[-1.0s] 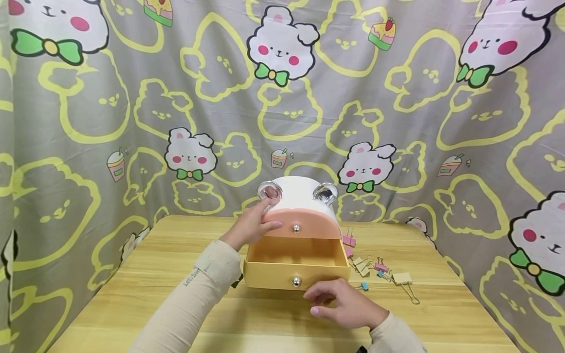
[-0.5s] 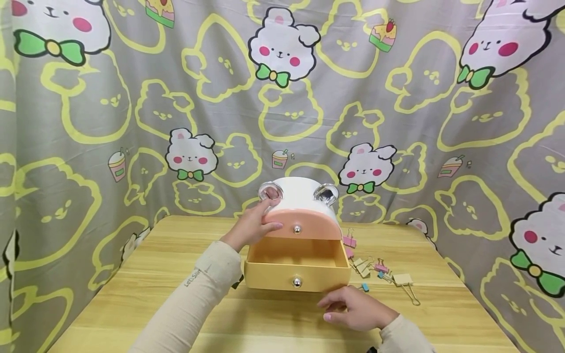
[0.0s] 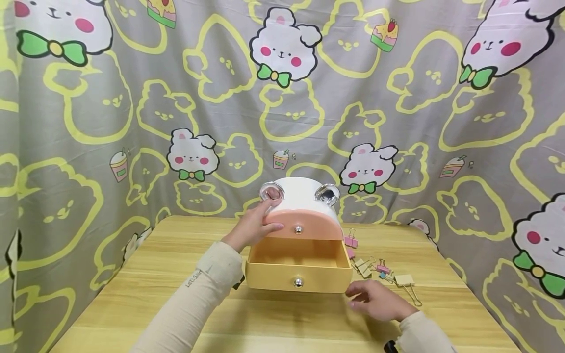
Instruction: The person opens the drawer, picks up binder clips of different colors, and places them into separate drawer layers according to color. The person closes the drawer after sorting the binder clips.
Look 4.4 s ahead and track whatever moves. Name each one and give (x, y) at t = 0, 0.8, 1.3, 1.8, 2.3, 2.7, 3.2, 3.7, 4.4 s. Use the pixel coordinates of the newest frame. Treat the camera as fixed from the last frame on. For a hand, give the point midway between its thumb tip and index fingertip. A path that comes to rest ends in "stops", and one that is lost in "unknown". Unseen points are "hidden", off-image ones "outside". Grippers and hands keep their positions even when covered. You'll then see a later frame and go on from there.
large yellow binder clip: (404, 280) (399, 278) (397, 276) (398, 277) (397, 276) (391, 270) (382, 262) (375, 255) (367, 243)
right hand: (347, 303) (389, 265) (395, 278) (397, 279) (394, 278) (388, 271) (379, 261) (372, 253) (363, 244)

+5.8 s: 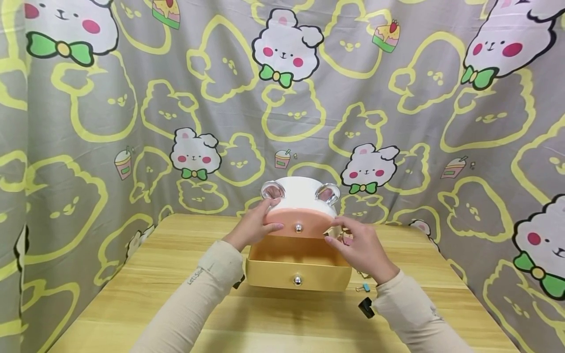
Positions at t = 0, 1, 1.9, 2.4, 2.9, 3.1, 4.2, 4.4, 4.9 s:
large yellow binder clip: (335, 232) (329, 262) stops
yellow binder clip: (363, 268) (363, 268) (363, 268) (363, 268) (363, 268) (363, 268) (362, 267) (362, 262) (361, 255)
right hand: (329, 235) (332, 235) (352, 235) (360, 245) (365, 258) (365, 265) (369, 264) (370, 260) (368, 248)

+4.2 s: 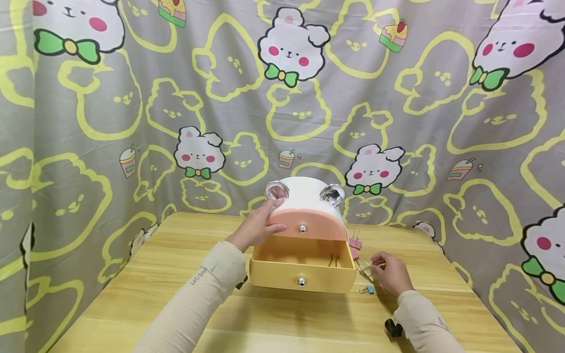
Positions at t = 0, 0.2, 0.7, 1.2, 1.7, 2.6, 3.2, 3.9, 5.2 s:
yellow binder clip: (366, 269) (366, 264) (365, 257) (361, 250) (360, 245) (342, 248) (337, 252) (331, 262) (331, 262)
right hand: (374, 266) (375, 261) (373, 250) (367, 245) (367, 238) (350, 244) (344, 248) (350, 247) (368, 283)

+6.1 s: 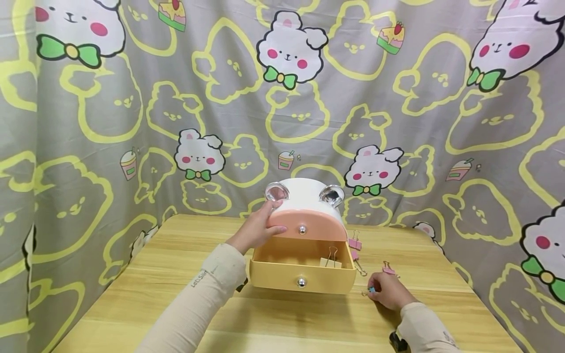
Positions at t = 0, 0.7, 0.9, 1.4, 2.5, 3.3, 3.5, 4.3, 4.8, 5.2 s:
small blue binder clip: (372, 290) (369, 269) (368, 263) (367, 255) (361, 248) (347, 247) (339, 254) hidden hidden hidden
right hand: (372, 296) (370, 272) (369, 267) (367, 257) (361, 251) (351, 251) (350, 250) (355, 251) (362, 253) (374, 265)

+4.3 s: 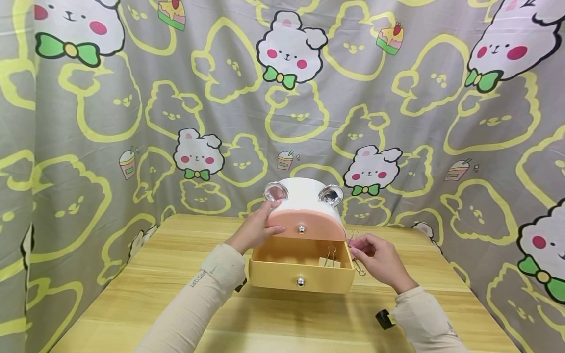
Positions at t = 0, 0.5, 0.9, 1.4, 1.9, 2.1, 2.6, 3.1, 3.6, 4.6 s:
small blue binder clip: hidden hidden hidden (384, 278) (383, 279) (382, 281) (380, 284) (378, 279) (374, 269) (360, 249)
right hand: (353, 251) (361, 253) (373, 264) (378, 277) (381, 283) (382, 286) (382, 290) (378, 283) (374, 273) (361, 251)

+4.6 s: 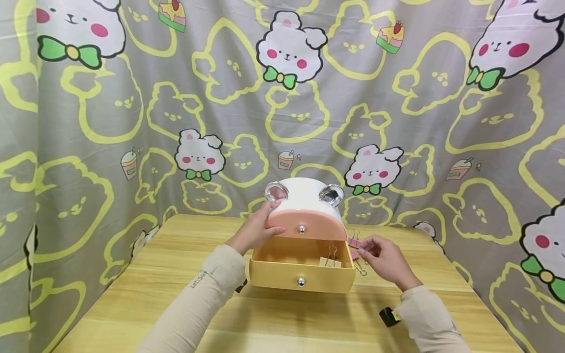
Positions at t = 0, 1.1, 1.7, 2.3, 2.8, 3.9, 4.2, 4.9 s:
yellow drawer: (302, 270) (302, 270) (302, 269) (301, 255) (302, 251) stops
gray-green drawer: hidden hidden hidden (300, 273) (300, 273) (296, 270) (299, 277) (300, 287)
small blue binder clip: (361, 249) (337, 263) hidden hidden hidden hidden hidden hidden
left hand: (282, 216) (281, 217) (262, 233) (270, 236) (269, 233) (289, 216) stops
right hand: (361, 251) (346, 245) (347, 243) (342, 240) (344, 239) (295, 285) (296, 298) (304, 314)

